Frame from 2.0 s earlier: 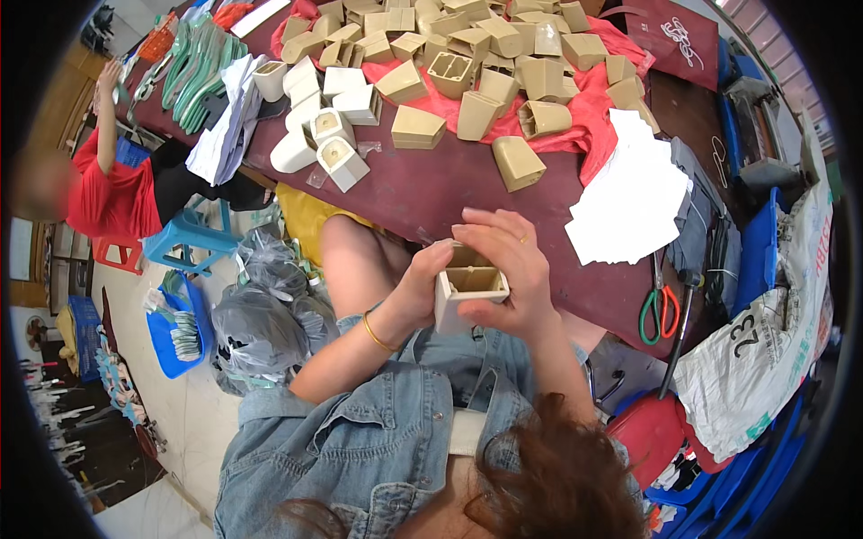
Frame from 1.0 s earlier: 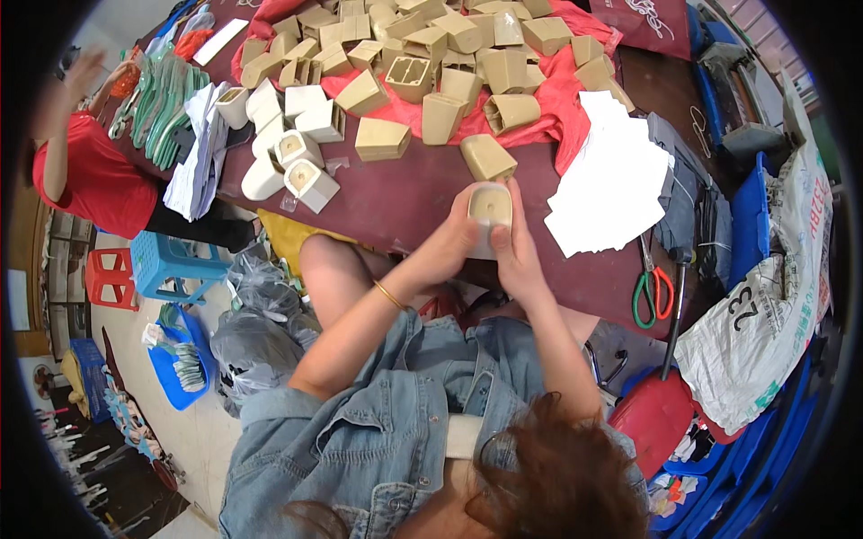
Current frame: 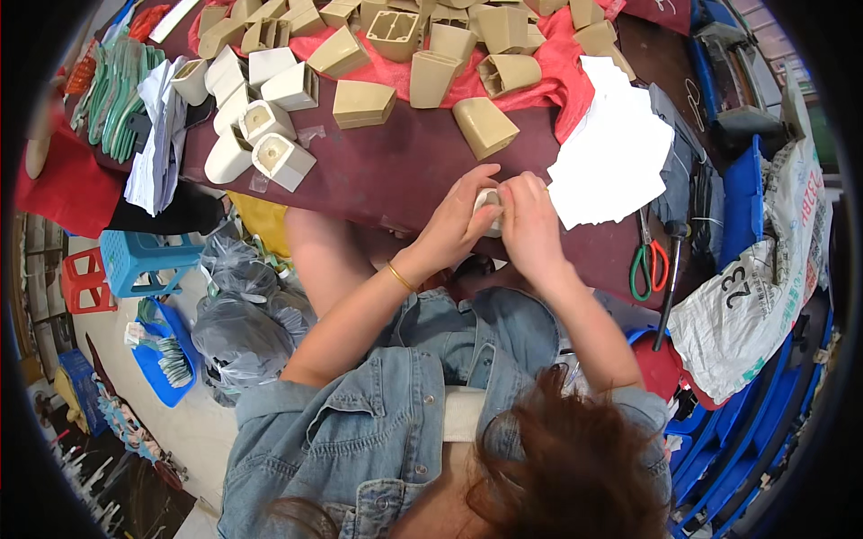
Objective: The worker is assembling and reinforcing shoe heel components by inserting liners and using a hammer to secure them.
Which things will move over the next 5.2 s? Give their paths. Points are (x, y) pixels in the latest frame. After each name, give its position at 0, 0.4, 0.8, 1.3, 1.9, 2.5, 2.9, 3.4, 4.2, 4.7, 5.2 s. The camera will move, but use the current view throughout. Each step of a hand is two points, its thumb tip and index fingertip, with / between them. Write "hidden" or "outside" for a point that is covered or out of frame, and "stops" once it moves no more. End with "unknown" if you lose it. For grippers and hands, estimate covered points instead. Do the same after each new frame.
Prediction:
white-covered shoe heel: (488, 212) (494, 218) (481, 191) (458, 188) (463, 191) (410, 170) (404, 177) (389, 167) (385, 170) (408, 193) (407, 193)
small mallet hammer: (673, 274) (673, 274) (673, 274) (697, 257) (529, 229) (560, 222) (494, 205) (437, 170) (412, 176) (470, 214) (440, 241)
left hand: (492, 211)/(493, 170) (501, 214)/(492, 165) (482, 215)/(474, 161) (461, 211)/(447, 164) (467, 213)/(454, 169) (404, 178)/(383, 169) (405, 191)/(387, 161) (398, 188)/(377, 153) (399, 187)/(366, 156) (417, 221)/(392, 178) (419, 222)/(388, 177)
right hand: (510, 183)/(513, 185) (493, 206)/(489, 194) (646, 239)/(660, 229) (696, 236)/(697, 239) (499, 191)/(499, 172) (551, 170)/(526, 178) (481, 179)/(474, 163) (427, 159)/(421, 137) (395, 156)/(389, 138) (464, 194)/(458, 172) (431, 214)/(424, 186)

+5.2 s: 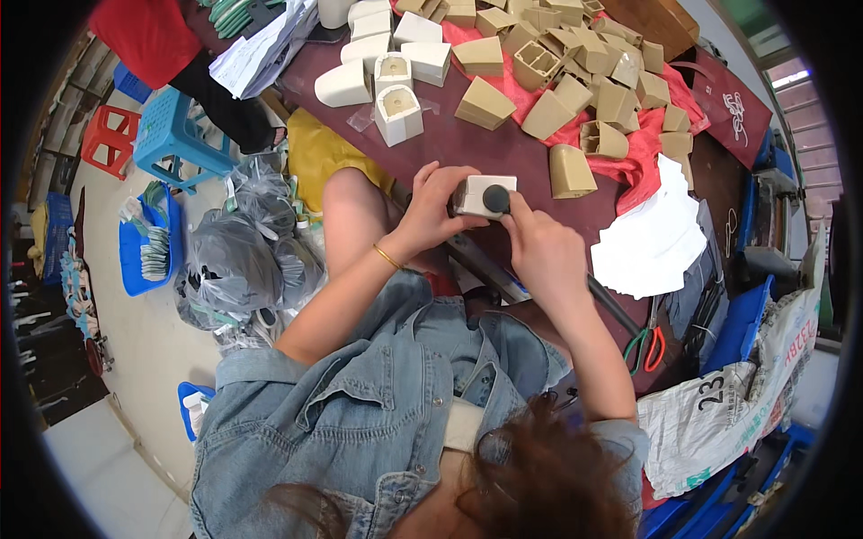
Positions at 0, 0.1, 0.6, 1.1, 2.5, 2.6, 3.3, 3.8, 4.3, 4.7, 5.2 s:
white-covered shoe heel: (484, 195) (483, 195) (483, 194) (487, 192) (489, 187) (487, 189) (332, 54) (330, 40) (324, 30) stops
small mallet hammer: (529, 234) (532, 225) (533, 227) (627, 274) (675, 355) stops
left hand: (481, 225)/(475, 175) (482, 223)/(474, 175) (485, 222)/(476, 176) (482, 220)/(474, 175) (482, 192)/(473, 168) (486, 196)/(474, 169) (348, 61)/(318, 38) (349, 65)/(325, 41) (338, 75)/(313, 60) (373, 27)/(350, 13) (394, 19)/(368, 6)
right hand: (512, 217)/(516, 192) (511, 216)/(515, 188) (517, 220)/(517, 198) (620, 260)/(619, 262) (505, 168)/(474, 159) (504, 167)/(474, 157) (438, 190)/(448, 162) (344, 115)/(368, 72) (360, 116)/(376, 66) (437, 175)/(445, 147) (457, 195)/(462, 172)

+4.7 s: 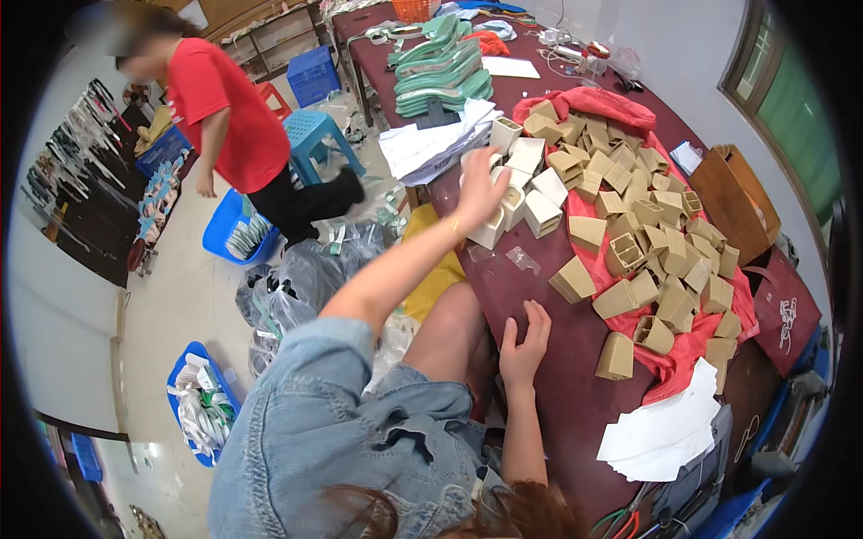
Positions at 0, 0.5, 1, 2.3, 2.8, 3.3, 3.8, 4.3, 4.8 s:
small mallet hammer: (641, 532) (641, 532) (651, 524) (604, 416) (592, 381) (628, 386) (592, 393) (579, 350) (596, 403)
white-covered shoe heel: (525, 155) (522, 150) (524, 108) (559, 351) (555, 352) (552, 353) (546, 351) (548, 353) (529, 316)
left hand: (510, 174)/(497, 152) (528, 168)/(512, 145) (516, 106)/(522, 107) (550, 371)/(564, 330) (540, 373)/(558, 335) (536, 371)/(551, 334) (534, 374)/(551, 324) (538, 374)/(550, 316) (513, 331)/(524, 296)
right hand: (510, 319)/(525, 300) (518, 341)/(530, 325) (647, 519)/(655, 518) (597, 424)/(609, 407) (594, 391)/(605, 370) (622, 392)/(634, 372) (595, 399)/(609, 376) (577, 371)/(584, 340) (592, 416)/(604, 396)

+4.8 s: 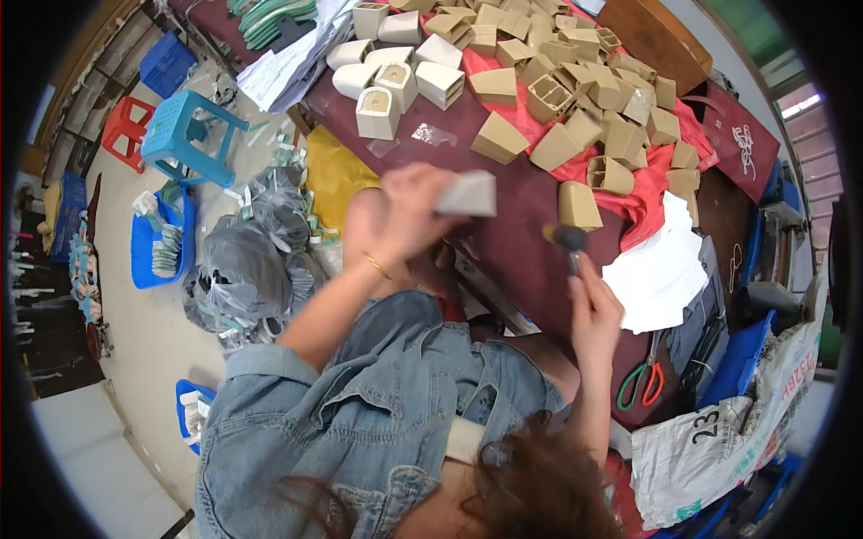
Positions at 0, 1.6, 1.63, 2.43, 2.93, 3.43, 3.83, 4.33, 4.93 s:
small mallet hammer: (578, 269) (671, 375) stops
white-covered shoe heel: (465, 194) (416, 94) stops
white heel cover sheet: hidden (561, 330) (564, 332) (533, 249) (521, 279) (512, 324) (512, 260) (473, 239) (549, 256)
left hand: (454, 216)/(450, 174) (569, 284)/(575, 307) (579, 287)/(585, 307) (501, 236)/(529, 240) (502, 258)/(523, 260) (497, 300)/(518, 279) (479, 238)/(504, 231) (449, 193)/(465, 196) (485, 229)/(548, 254)
right hand: (577, 283)/(583, 257) (543, 367)/(547, 355) (528, 380)/(532, 367) (502, 384)/(511, 369) (570, 258)/(582, 223) (525, 291)/(516, 251) (517, 288)/(520, 268) (492, 334)/(490, 324) (520, 271)/(533, 248)

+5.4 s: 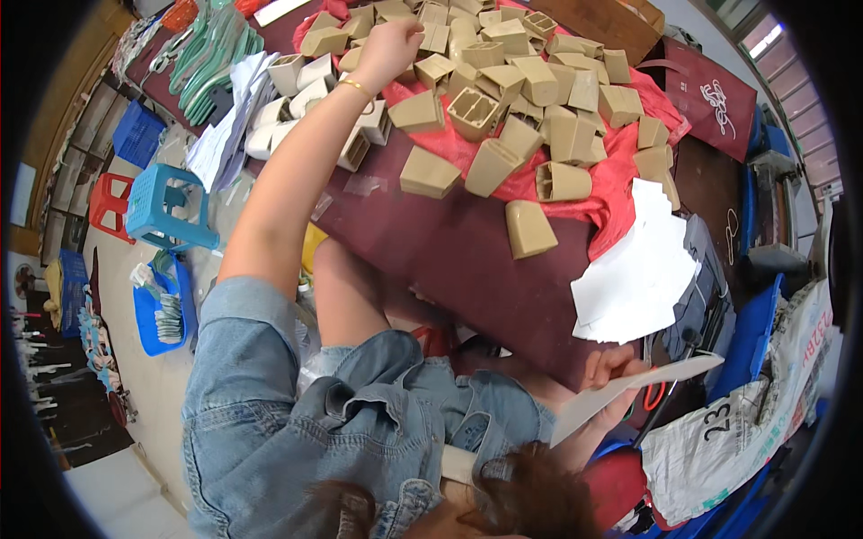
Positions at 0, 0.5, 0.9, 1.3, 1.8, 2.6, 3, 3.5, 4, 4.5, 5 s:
white heel cover sheet: (627, 388) (634, 324) (660, 362) (642, 364) (590, 336) (436, 428) (437, 421) (427, 415) (420, 404) (419, 428) (437, 432)
tan plastic shoe heel: hidden hidden outside (426, 217) (446, 277) (442, 283) (440, 264) (436, 270) (429, 273) (422, 254) (418, 254)
left hand: (422, 32)/(419, 27) (426, 93)/(458, 63) outside (384, 181)/(482, 203) (403, 239)/(490, 264) (375, 257)/(472, 259) (377, 238)/(471, 244) (372, 244)/(469, 254) (368, 250)/(457, 254) (363, 237)/(449, 232) (361, 235)/(447, 231)
right hand: (616, 388)/(624, 369) (627, 339)/(626, 318) (666, 375)/(665, 371) (639, 338)/(635, 344) (566, 336)/(554, 325) (452, 384)/(466, 379) (446, 402)/(457, 386) (450, 379)/(463, 372) (445, 377)/(456, 367) (435, 400)/(442, 389) (447, 394)/(459, 387)

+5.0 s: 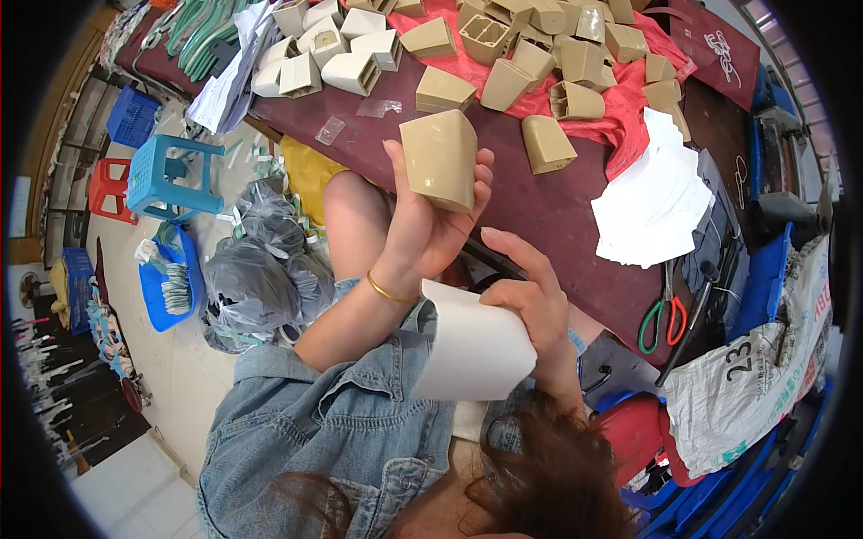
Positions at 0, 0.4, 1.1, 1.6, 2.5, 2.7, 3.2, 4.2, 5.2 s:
white heel cover sheet: (472, 345) (477, 269) (530, 318) (599, 319) (606, 276) (600, 279) (602, 240) (593, 238) (517, 214)
tan plastic shoe heel: (440, 159) (410, 158) (396, 167) (449, 198) (446, 190) (452, 197) (494, 213) (492, 214) (461, 184)
left hand: (380, 142)/(468, 136) (364, 151)/(437, 142) (354, 155)/(421, 150) (401, 164)/(492, 182) (389, 160)/(489, 170) (389, 165)/(481, 170) (420, 179)/(481, 168) (519, 235)/(484, 177) (461, 239)/(465, 158)
right hand: (480, 300)/(494, 288) (503, 286)/(505, 266) (555, 332)/(557, 322) (608, 302)/(597, 301) (609, 282)/(601, 276) (604, 283)/(593, 276) (577, 232)/(585, 217) (598, 238)/(613, 220) (624, 155)/(600, 170)

